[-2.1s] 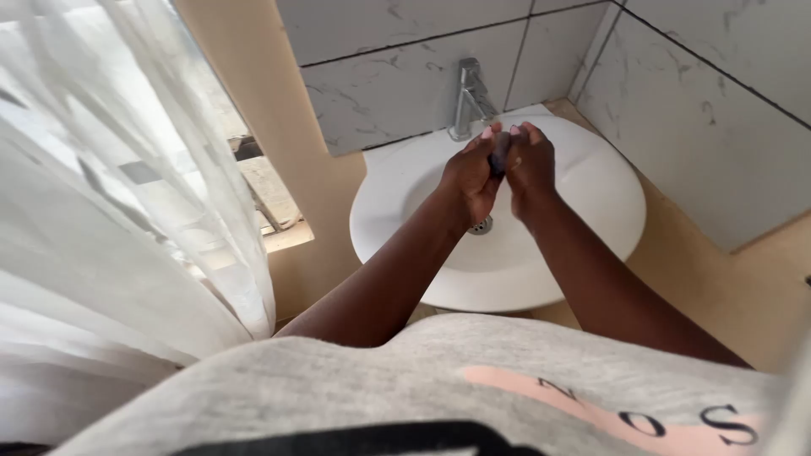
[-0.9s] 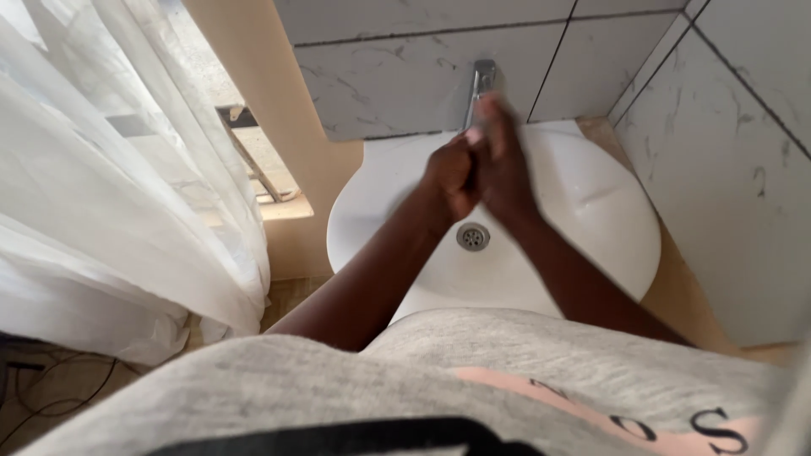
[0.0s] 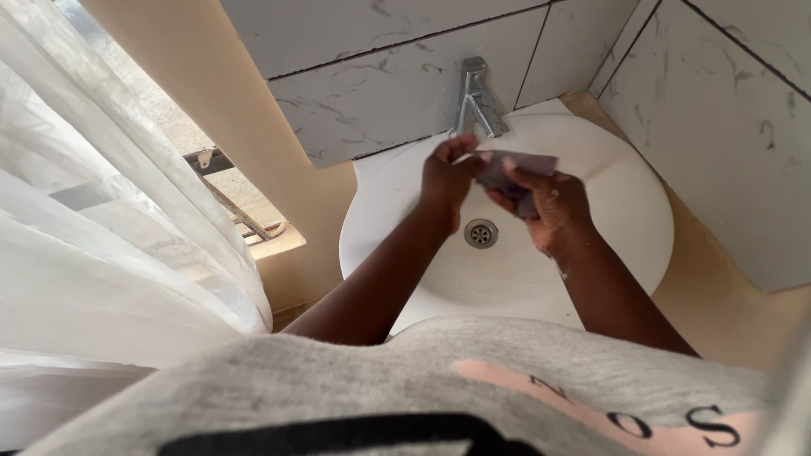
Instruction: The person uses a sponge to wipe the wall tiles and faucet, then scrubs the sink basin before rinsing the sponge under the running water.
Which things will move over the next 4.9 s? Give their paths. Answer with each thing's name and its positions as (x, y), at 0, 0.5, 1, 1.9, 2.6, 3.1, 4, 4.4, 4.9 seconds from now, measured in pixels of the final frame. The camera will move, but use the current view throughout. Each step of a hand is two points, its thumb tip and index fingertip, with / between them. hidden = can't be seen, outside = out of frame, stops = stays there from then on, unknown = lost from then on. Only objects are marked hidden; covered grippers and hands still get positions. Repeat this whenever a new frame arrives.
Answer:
green and purple scouring sponge: (517, 177) (483, 199) (434, 135) outside outside outside outside outside outside
left hand: (486, 151)/(475, 135) (457, 173)/(455, 187) (415, 182)/(423, 188) (409, 162)/(423, 166) (416, 176)/(428, 183) (417, 178)/(430, 184) (430, 177)/(440, 184) (362, 88)/(398, 86) (357, 42)/(376, 41)
right hand: (509, 160)/(507, 158) (489, 172)/(483, 173) (449, 108)/(447, 109) outside (315, 2)/outside outside (317, 7)/outside (357, 2)/outside (332, 10)/(349, 8)

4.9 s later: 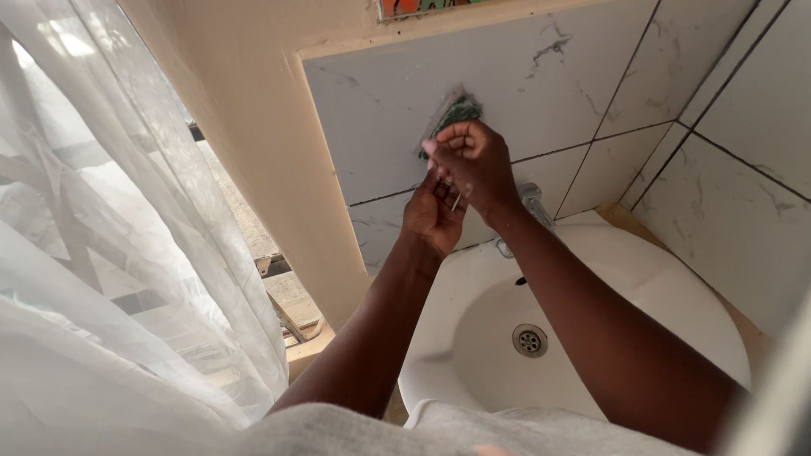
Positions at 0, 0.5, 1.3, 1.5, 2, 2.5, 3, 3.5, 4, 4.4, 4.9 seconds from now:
green and purple scouring sponge: (452, 120) (446, 120) (417, 166) (407, 117) (381, 128) (363, 175) (376, 202) (402, 153) (478, 73) (459, 176) (460, 174)
left hand: (434, 163)/(451, 162) (483, 266)/(492, 267) (461, 259)/(469, 257) (460, 263)/(469, 262) (443, 261)/(450, 260) (374, 264)/(387, 260) (366, 237)/(391, 234) (406, 226)/(427, 218) (428, 221)/(448, 215) (432, 234)/(449, 231) (445, 235)/(464, 232)
right hand: (429, 147)/(440, 144) (464, 94)/(442, 118) (416, 140)/(414, 154) (403, 87)/(397, 101) (365, 98)/(366, 110) (346, 149)/(348, 160) (363, 189)/(363, 192) (394, 141)/(404, 155) (508, 37)/(501, 39) (483, 160)/(480, 167) (481, 152)/(478, 156)

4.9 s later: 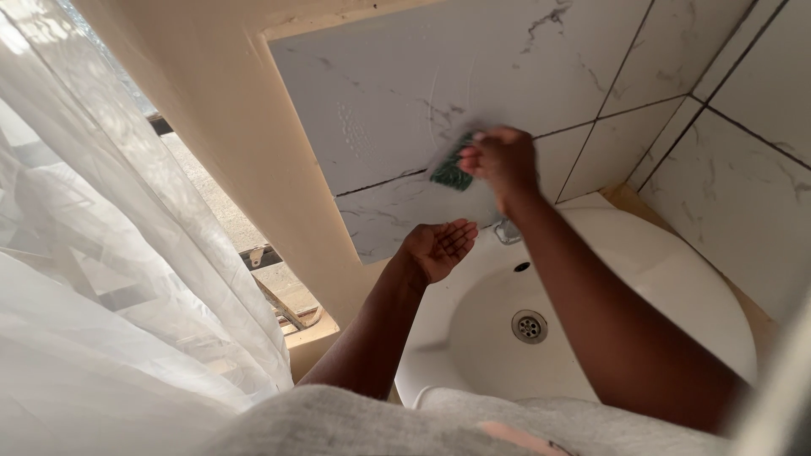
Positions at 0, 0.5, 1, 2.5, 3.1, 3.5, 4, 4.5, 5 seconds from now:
green and purple scouring sponge: (457, 162) (457, 84) (524, 25) hidden (560, 112) (610, 6) (621, 42) (515, 27) (483, 98)
left hand: (444, 226)/(465, 222) (455, 224)/(476, 219) (473, 227)/(490, 227) (471, 243)/(489, 239) (469, 246)/(486, 241) (468, 249)/(487, 245) (460, 249)/(478, 244) (458, 250)/(474, 244) (451, 254)/(468, 248)
right hand: (480, 138)/(476, 142) (474, 73)/(470, 82) outside/(535, 11) (591, 46)/(599, 45) (591, 64)/(597, 75) outside outside/(656, 2) (530, 19)/(538, 28) (485, 100)/(495, 109)

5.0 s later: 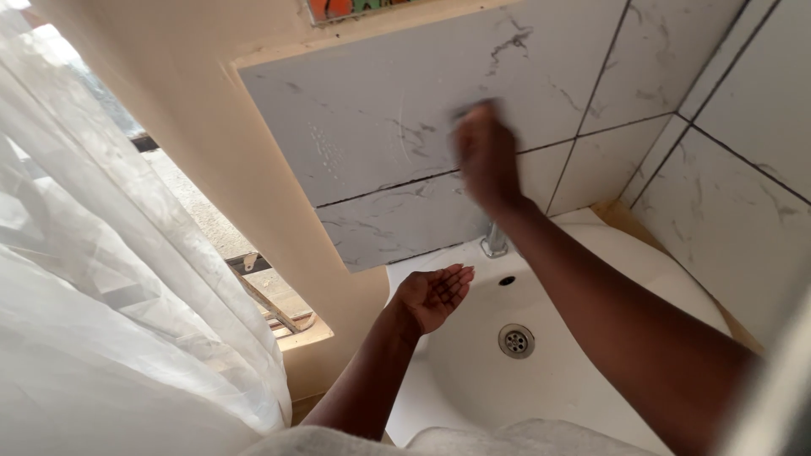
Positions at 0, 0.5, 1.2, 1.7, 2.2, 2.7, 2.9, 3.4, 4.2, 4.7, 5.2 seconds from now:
green and purple scouring sponge: (469, 120) (492, 158) (516, 133) (452, 155) (446, 117) (450, 78) (417, 117) (397, 136) (472, 298) (463, 305) (445, 242)
left hand: (442, 273)/(460, 267) (436, 273)/(452, 267) (430, 281)/(447, 275) (427, 282)/(444, 275) (415, 282)/(433, 275) (410, 282)/(428, 274) (413, 281)/(430, 273) (418, 285)/(435, 277) (462, 286)/(473, 292) (445, 289)/(457, 297) (382, 279)/(395, 286)
right hand: (471, 123)/(482, 131) (500, 135)/(507, 141) (551, 124)/(546, 128) (508, 142)/(500, 144) (463, 114)/(464, 118) (479, 30)/(472, 44) (420, 97)/(420, 107) (409, 118)/(413, 119) (472, 294)/(475, 280) (456, 309)/(458, 299) (451, 231)/(470, 223)

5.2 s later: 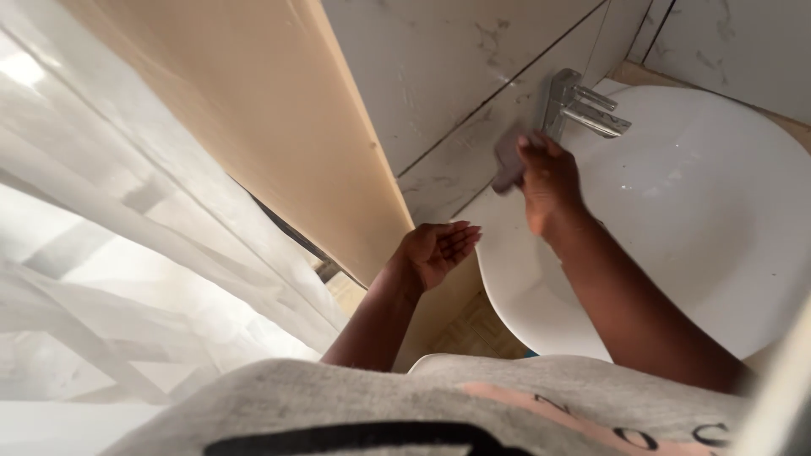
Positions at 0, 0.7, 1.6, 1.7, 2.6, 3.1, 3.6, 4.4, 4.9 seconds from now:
green and purple scouring sponge: (509, 160) (493, 147) (461, 197) (465, 152) (423, 175) (422, 202) (420, 210) (470, 185) (473, 199)
left hand: (451, 224)/(465, 226) (449, 219)/(468, 218) (418, 221)/(412, 235) (415, 224)/(416, 244) (414, 225)/(416, 237) (414, 225)/(404, 231) (408, 233)/(409, 244) (414, 238)/(407, 242) (418, 231)/(412, 241)
right hand: (520, 143)/(528, 130) (487, 167)/(505, 116) (470, 195)/(488, 169) (465, 173)/(483, 146) (435, 177)/(432, 187) (427, 209)/(430, 213) (413, 231)/(425, 230) (459, 181)/(469, 182) (462, 195)/(467, 196)

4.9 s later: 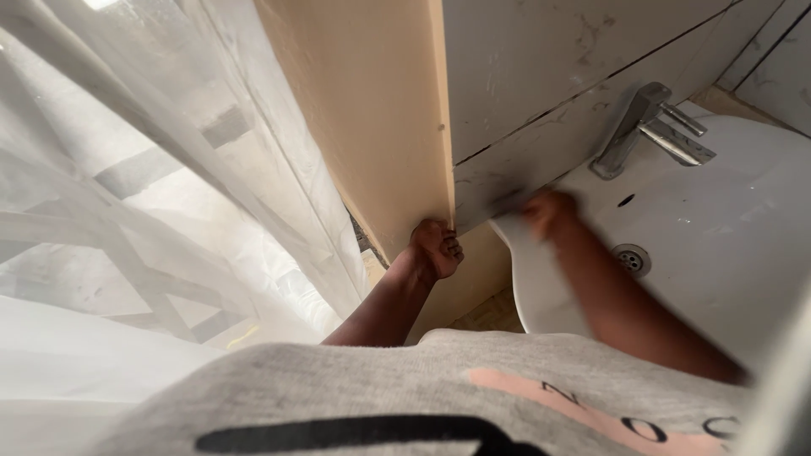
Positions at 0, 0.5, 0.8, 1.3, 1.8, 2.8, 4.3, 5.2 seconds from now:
green and purple scouring sponge: (511, 204) (501, 191) (471, 202) (461, 202) (542, 113) (583, 136) (607, 102) (546, 184)
left hand: (446, 225)/(439, 235) (446, 234)/(434, 239) (447, 225)/(452, 233) (443, 221)/(458, 235) (442, 219)/(455, 233) (441, 228)/(456, 238) (437, 234)/(449, 238) (433, 240)/(446, 243)
right hand: (500, 198)/(504, 199) (516, 174)/(516, 174) (478, 188)/(491, 196) (477, 192)/(487, 190) (543, 127)/(561, 117) (573, 153)/(591, 133) (648, 85)/(646, 97) (568, 175)/(579, 163)

